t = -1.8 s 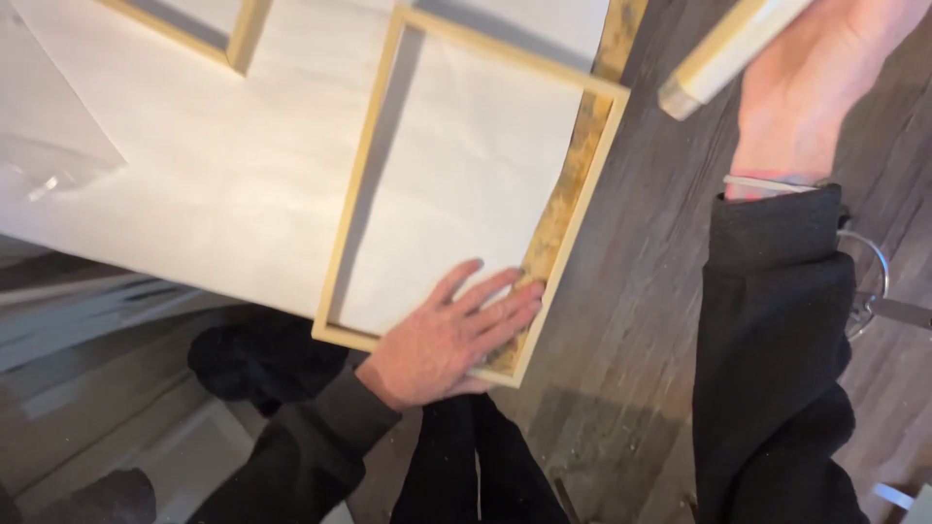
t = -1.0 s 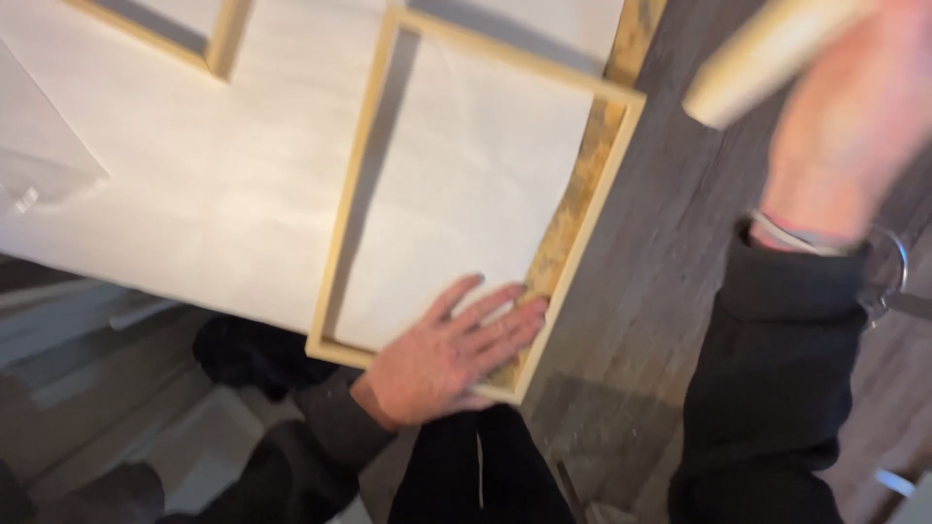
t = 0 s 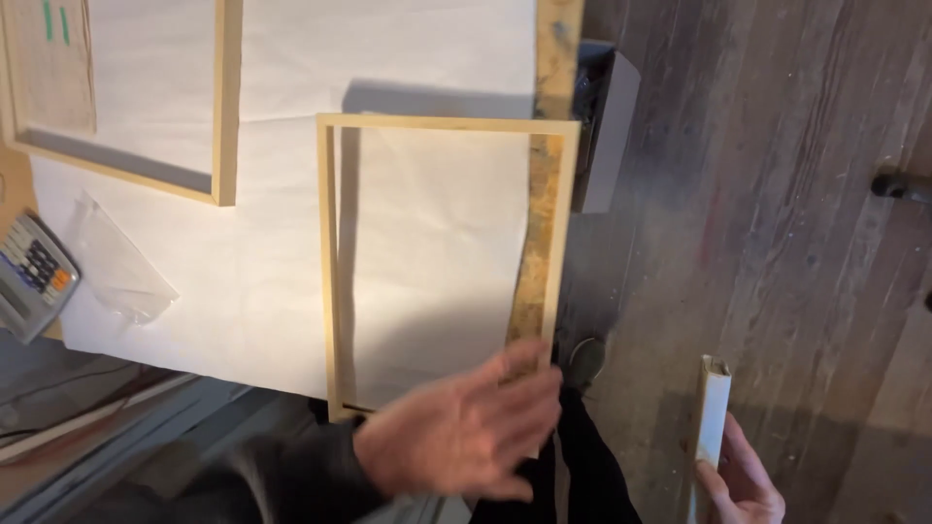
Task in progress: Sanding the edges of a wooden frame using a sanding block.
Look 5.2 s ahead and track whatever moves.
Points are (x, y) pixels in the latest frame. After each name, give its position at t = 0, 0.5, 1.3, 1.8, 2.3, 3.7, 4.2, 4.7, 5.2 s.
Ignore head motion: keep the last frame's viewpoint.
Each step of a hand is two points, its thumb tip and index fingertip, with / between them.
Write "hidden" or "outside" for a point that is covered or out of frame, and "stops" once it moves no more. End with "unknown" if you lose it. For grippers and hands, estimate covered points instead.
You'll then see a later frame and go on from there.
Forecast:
light wooden frame: (440, 274) (440, 274) (440, 274) (440, 274) (440, 274) hidden (575, 374) (595, 423) outside
sanding block: (709, 440) (732, 452) (747, 443) (748, 450) (756, 455) (732, 446) (758, 438) (790, 436) (780, 417)
right hand: (701, 473)/(726, 422) (724, 473)/(752, 422) (737, 468)/(769, 417) (739, 472)/(769, 420) (743, 478)/(778, 426) (722, 467)/(753, 411) (749, 456)/(786, 400) (778, 456)/(828, 400) (772, 431)/(815, 377)

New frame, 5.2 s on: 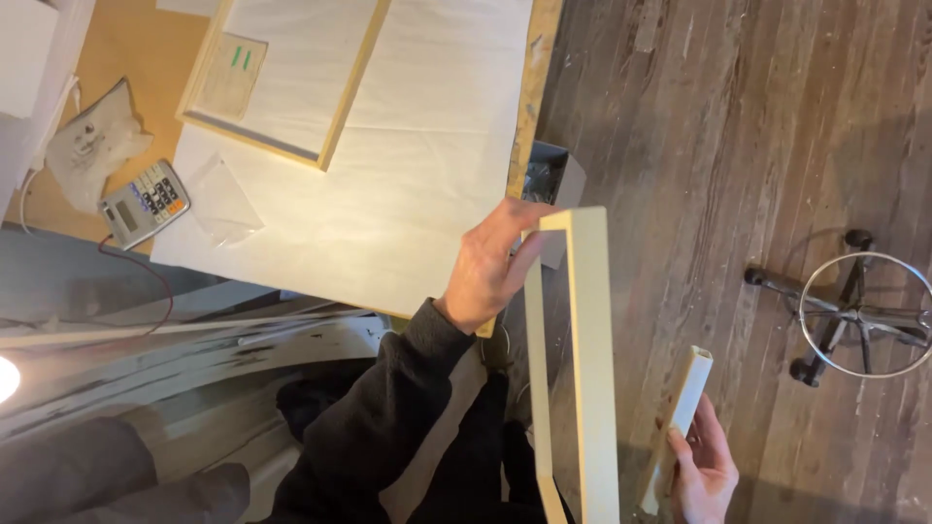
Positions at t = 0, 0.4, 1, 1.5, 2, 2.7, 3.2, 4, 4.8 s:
light wooden frame: (571, 386) (564, 411) (546, 418) (444, 247) (432, 276) (443, 285) (427, 301) (430, 298) (436, 290)
sanding block: (677, 429) (682, 436) (681, 433) (647, 414) (529, 430) (544, 436) (544, 353) (554, 293) (559, 285)
left hand: (546, 236)/(554, 212) (541, 260)/(554, 238) (508, 263)/(514, 243) (323, 232)/(321, 224) (320, 262)/(319, 258) (515, 407)/(542, 335) (516, 400)/(534, 326) (532, 408)/(537, 334) (531, 407)/(535, 330)
right hand: (671, 439)/(699, 399) (675, 450)/(702, 407) (674, 445)/(701, 402) (646, 436)/(666, 382) (537, 464)/(537, 389) (549, 462)/(552, 398) (537, 373)/(557, 334) (566, 285)/(574, 254) (558, 294)/(571, 260)

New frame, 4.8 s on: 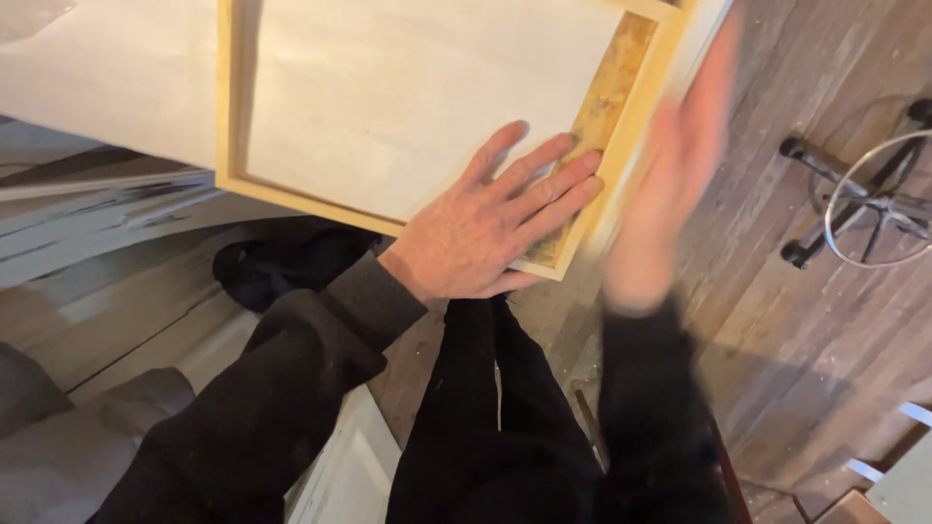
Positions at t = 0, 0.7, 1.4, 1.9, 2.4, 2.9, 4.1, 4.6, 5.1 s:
light wooden frame: (437, 95) (425, 101) (435, 100) (441, 100) (428, 107) (425, 119) (430, 88) (443, 110) (435, 109)
sanding block: (663, 109) (588, 252) (663, 99) (653, 132) (598, 252) (577, 280) (623, 209) (668, 128) (638, 180)
right hand: (656, 127)/(703, 63) (593, 246)/(635, 182) (681, 97)/(726, 31) (638, 168)/(690, 107) (600, 247)/(643, 186) (582, 278)/(617, 223) (619, 220)/(666, 159) (661, 152)/(705, 93) (652, 174)/(702, 109)

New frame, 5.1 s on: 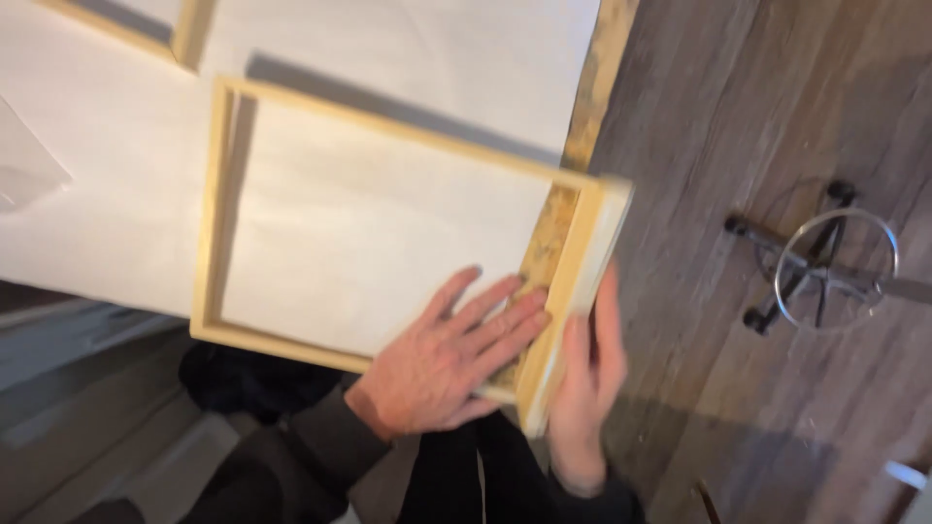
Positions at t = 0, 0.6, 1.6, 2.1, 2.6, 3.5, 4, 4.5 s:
light wooden frame: (387, 245) (394, 236) (393, 227) (388, 221) (397, 228) (396, 228) (380, 231) (385, 231)
sanding block: (574, 306) (591, 255) (570, 315) (598, 225) (605, 189) (607, 218) (591, 214) hidden
left hand: (522, 413)/(544, 313) (504, 406)/(546, 306) (512, 397)/(545, 300) (517, 396)/(543, 302) (520, 396)/(542, 301) (522, 400)/(546, 297) (521, 398)/(533, 292) (516, 403)/(533, 292)
right hand: (585, 301)/(622, 244) (599, 254)/(634, 197) (576, 313)/(609, 258) (582, 257)/(628, 198) (603, 206)/(646, 150) (586, 236)/(637, 193) (580, 237)/(616, 190) unknown

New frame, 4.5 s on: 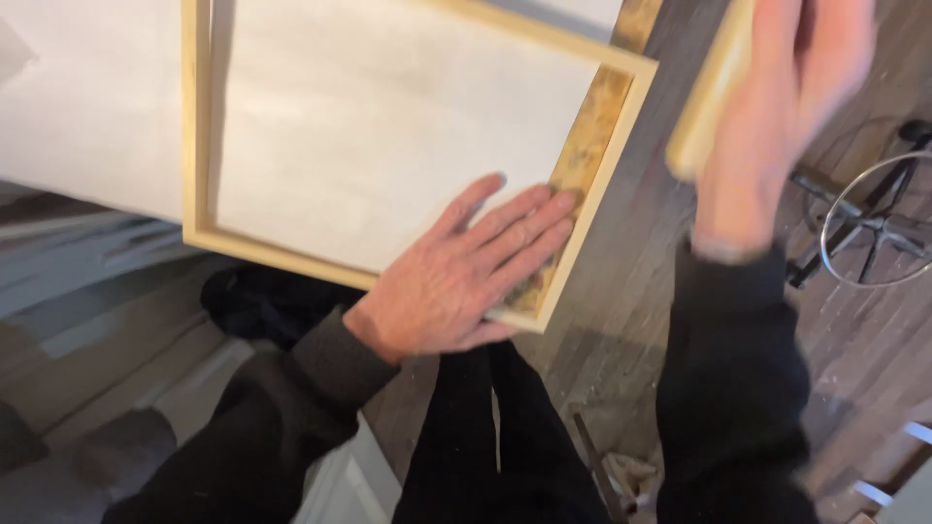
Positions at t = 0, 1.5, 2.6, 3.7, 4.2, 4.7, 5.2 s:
light wooden frame: (400, 148) (366, 116) (366, 116) (387, 106) (467, 139) outside outside
sanding block: hidden (656, 369) (660, 368) (658, 365) (703, 353) (758, 331) (754, 321)
left hand: (541, 344)/(567, 223) (527, 294)/(559, 179) unknown

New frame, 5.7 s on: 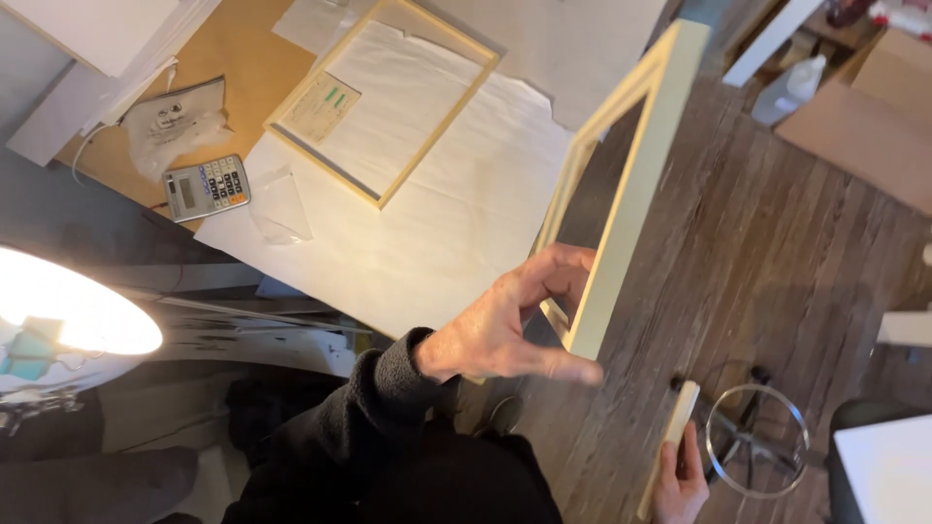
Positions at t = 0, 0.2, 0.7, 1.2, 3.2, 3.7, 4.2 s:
light wooden frame: (615, 196) (594, 181) (585, 205) (709, 156) (528, 49) (518, 63) (518, 63)
light wooden frame: (383, 96) (383, 96) (383, 96) (383, 96) (383, 96) (382, 93) (402, 107)
sanding block: (668, 448) (677, 431) (682, 400) (678, 377) hidden hidden (675, 389)
left hand: (586, 377)/(605, 273) (599, 336)/(608, 231) (629, 313)/(637, 214) (671, 331)/(675, 213) (517, 126)/(515, 127) (453, 174)/(440, 145) (467, 232)/(473, 220)
right hand: (667, 451)/(688, 431) (677, 431)/(696, 411) (680, 398)/(695, 376) (676, 382)/(689, 361) unknown

